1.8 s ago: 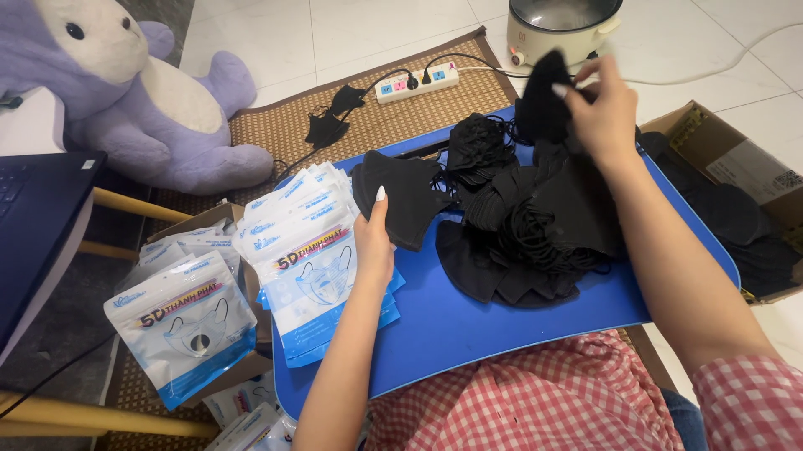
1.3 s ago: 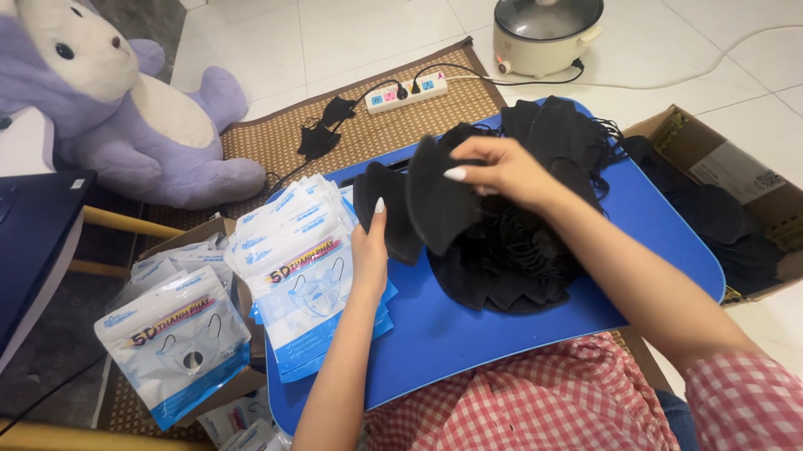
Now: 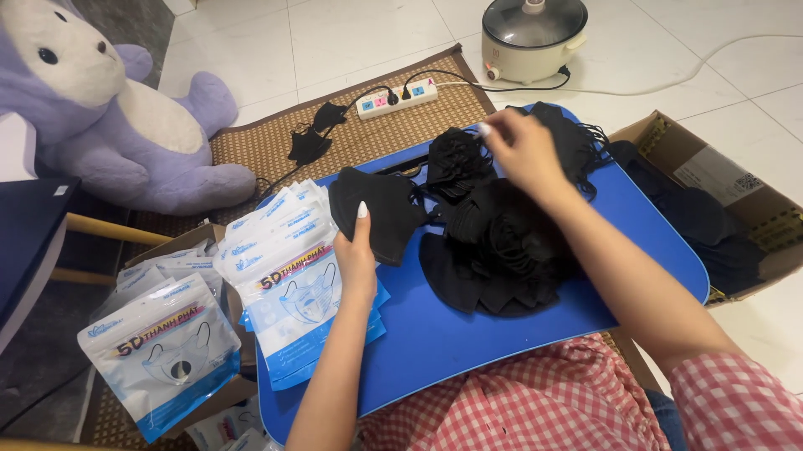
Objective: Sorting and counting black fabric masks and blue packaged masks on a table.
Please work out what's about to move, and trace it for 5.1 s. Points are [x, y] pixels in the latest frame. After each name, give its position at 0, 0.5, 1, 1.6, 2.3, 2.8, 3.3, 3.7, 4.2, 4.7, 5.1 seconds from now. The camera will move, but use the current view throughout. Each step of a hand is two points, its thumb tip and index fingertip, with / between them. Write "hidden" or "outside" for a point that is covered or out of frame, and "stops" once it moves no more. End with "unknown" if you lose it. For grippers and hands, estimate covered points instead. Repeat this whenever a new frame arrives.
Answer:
black fabric mask: hidden hidden hidden [523, 140] [523, 140] [519, 127] [436, 115] [394, 197] hidden hidden hidden
left hand: [364, 201]/[367, 206] [365, 203]/[365, 206] [362, 202]/[364, 205] [362, 203]/[362, 206] [365, 202]/[365, 205] [365, 207]/[358, 202] [374, 199]/[382, 203] [365, 199]/[389, 195] [367, 205]/[368, 208] stops
right hand: [485, 134]/[483, 128] [513, 163]/[537, 123] [525, 153]/[561, 113] [527, 152]/[539, 122] [527, 151]/[541, 125] [530, 95]/[539, 88] [474, 148]/[460, 146] [415, 231]/[399, 238] [523, 116]/[528, 101] [527, 147]/[542, 119] [525, 149]/[539, 118]

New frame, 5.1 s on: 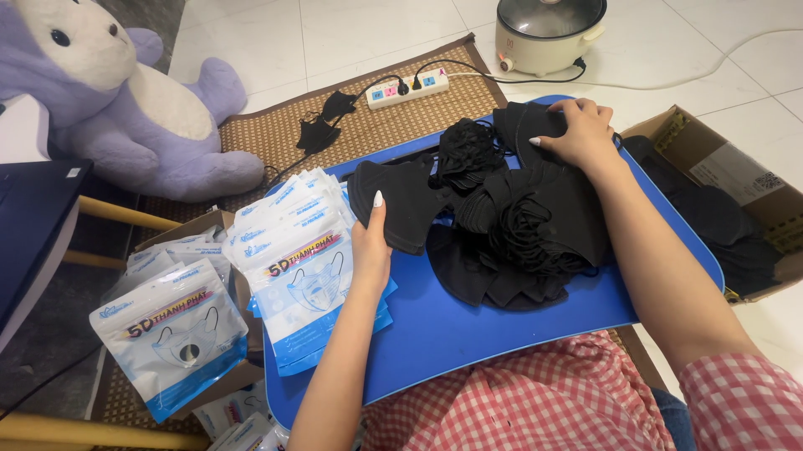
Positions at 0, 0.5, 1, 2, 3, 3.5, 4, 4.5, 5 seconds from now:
stack of black fabric masks: [395, 203] [395, 202] [396, 203] [396, 202] [398, 201] [378, 195] stops
black fabric mask: [533, 130] [533, 130] [542, 120] [522, 111] [404, 191] hidden hidden hidden hidden
black fabric mask: hidden hidden hidden hidden [497, 136] [497, 136] [495, 140] [498, 120] [478, 118]
left hand: [381, 194]/[379, 201] [381, 194]/[380, 201] [380, 198]/[382, 196] [380, 196]/[383, 195] [398, 190]/[392, 188] [367, 181]/[356, 194] [371, 184]/[357, 198] [370, 186]/[359, 195] [370, 191]/[360, 200]
right hand: [539, 143]/[555, 112] [541, 142]/[558, 109] [548, 97]/[557, 97] [558, 70]/[569, 79] [430, 222]/[417, 208] [505, 112]/[503, 108] [487, 182]/[505, 119] [515, 124]/[511, 126] [494, 122]/[495, 110]

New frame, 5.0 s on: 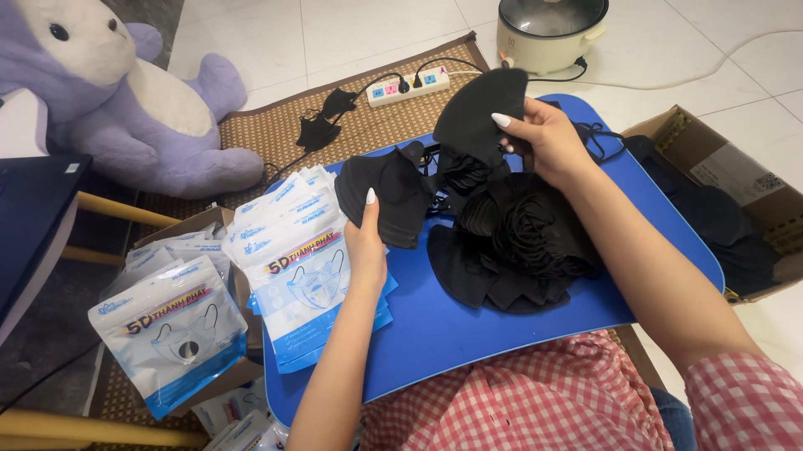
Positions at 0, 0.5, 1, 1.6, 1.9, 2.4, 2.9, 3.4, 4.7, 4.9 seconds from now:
stack of black fabric masks: [384, 194] [391, 189] [408, 186] [421, 210] [384, 194] [378, 195] [379, 197] [379, 198] [414, 212] [412, 209]
black fabric mask: [479, 115] [451, 207] [416, 177] hidden hidden hidden hidden hidden hidden hidden
black fabric mask: hidden hidden hidden hidden hidden [530, 128] [529, 131] [505, 84] [421, 206] hidden
left hand: [370, 188]/[360, 197] [388, 196]/[397, 195] [398, 200]/[399, 186] [429, 221]/[422, 190] [382, 202]/[381, 192] [374, 198]/[362, 194] [375, 198]/[364, 195] [373, 201]/[373, 193] [406, 195]/[418, 189] [418, 207]/[417, 196]
right hand: [496, 119]/[497, 107] [455, 192]/[460, 194] [436, 185]/[436, 146] [412, 235]/[408, 190] [489, 125]/[488, 99] [524, 155]/[551, 125] [538, 143]/[545, 140] [534, 91]/[536, 89] [438, 181]/[436, 176] [434, 189]/[429, 178]

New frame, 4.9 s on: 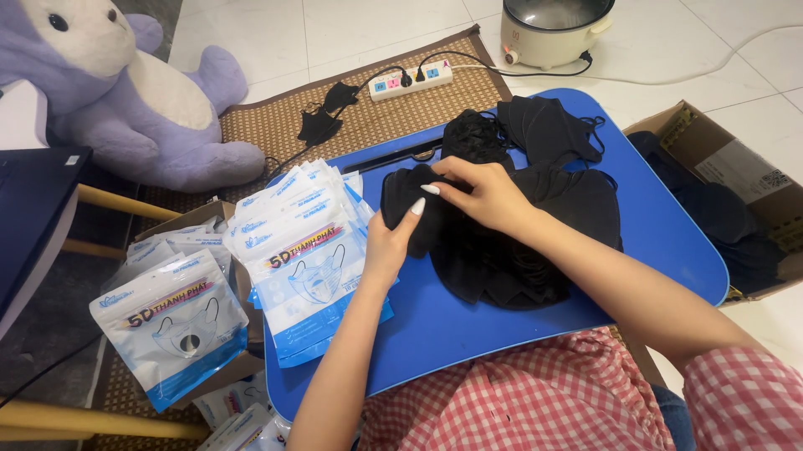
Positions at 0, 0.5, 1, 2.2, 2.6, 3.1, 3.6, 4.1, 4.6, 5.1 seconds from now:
stack of black fabric masks: [414, 204] [399, 189] [399, 188] [398, 189] [395, 190] [394, 189] [391, 179] [408, 201] [385, 193] [393, 173]
black fabric mask: [555, 132] [555, 132] [532, 123] [572, 94] [531, 64] [467, 209] [399, 171] hidden hidden hidden
left hand: [420, 202]/[419, 191] [391, 195]/[387, 188] [393, 197]/[387, 190] [395, 198]/[385, 191] [393, 200]/[382, 192] [386, 195]/[382, 191] [393, 189]/[379, 177] [430, 205]/[399, 174] [379, 189]/[368, 184] [382, 186]/[361, 168]
right hand: [436, 183]/[431, 172] [519, 138]/[540, 104] [547, 131]/[552, 129] [618, 70]/[618, 92] [569, 74]/[576, 62] [473, 182]/[479, 171] [403, 189]/[402, 147] [388, 238]/[388, 176] [409, 197]/[418, 139] [425, 195]/[421, 183]

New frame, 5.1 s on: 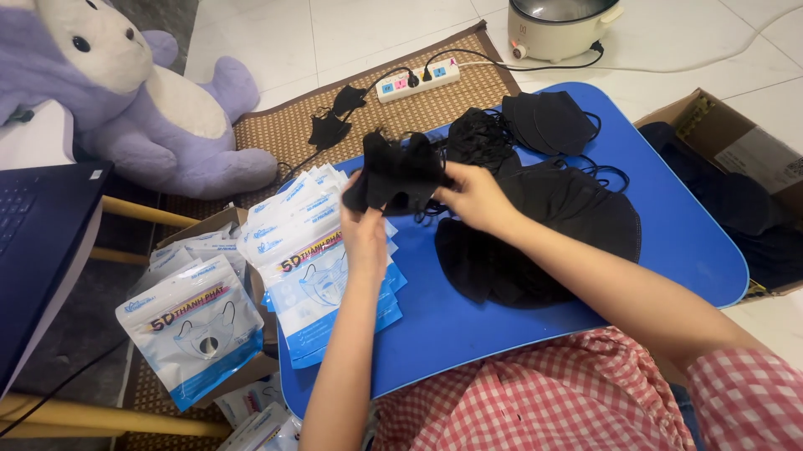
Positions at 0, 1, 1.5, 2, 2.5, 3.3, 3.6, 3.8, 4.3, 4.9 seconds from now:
stack of black fabric masks: [397, 175] [408, 194] [403, 179] [390, 178] [398, 181] stops
left hand: [385, 189]/[364, 172] [395, 206]/[373, 175] [393, 196]/[392, 178] [383, 197]/[380, 189] [396, 192]/[398, 179] [389, 193]/[394, 179] [382, 194]/[391, 179] [382, 198]/[392, 184] [379, 197]/[395, 176] [385, 196]/[399, 174]
right hand: [429, 196]/[425, 184] [450, 192]/[435, 186] [441, 179]/[441, 199] [439, 172]/[428, 171] [413, 215]/[406, 166] [439, 191]/[409, 167] [421, 202]/[408, 164] [413, 218]/[408, 164] [426, 200]/[410, 165] [442, 195]/[410, 166]

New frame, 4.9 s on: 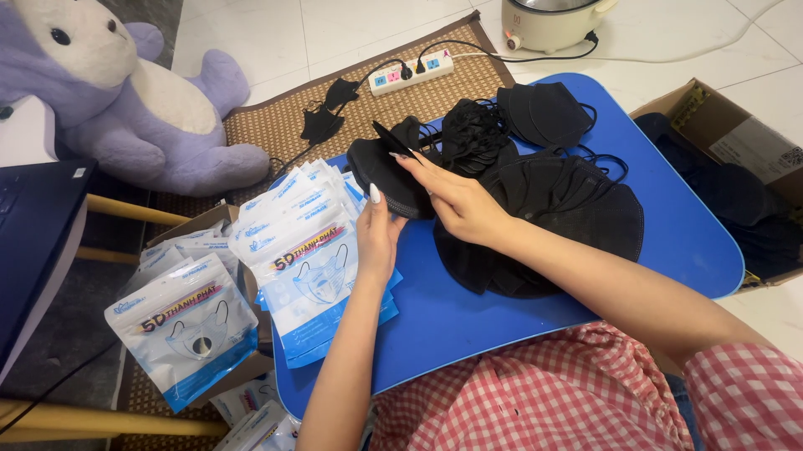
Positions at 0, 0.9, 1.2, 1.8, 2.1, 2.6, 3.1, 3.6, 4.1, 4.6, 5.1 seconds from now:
right hand: [436, 188]/[403, 159] [409, 211]/[403, 154] [412, 201]/[401, 154] [423, 189]/[406, 152] [438, 185]/[410, 150] [438, 183]/[414, 147] [424, 190]/[414, 146] [411, 209]/[409, 149] [442, 186]/[413, 150] stops

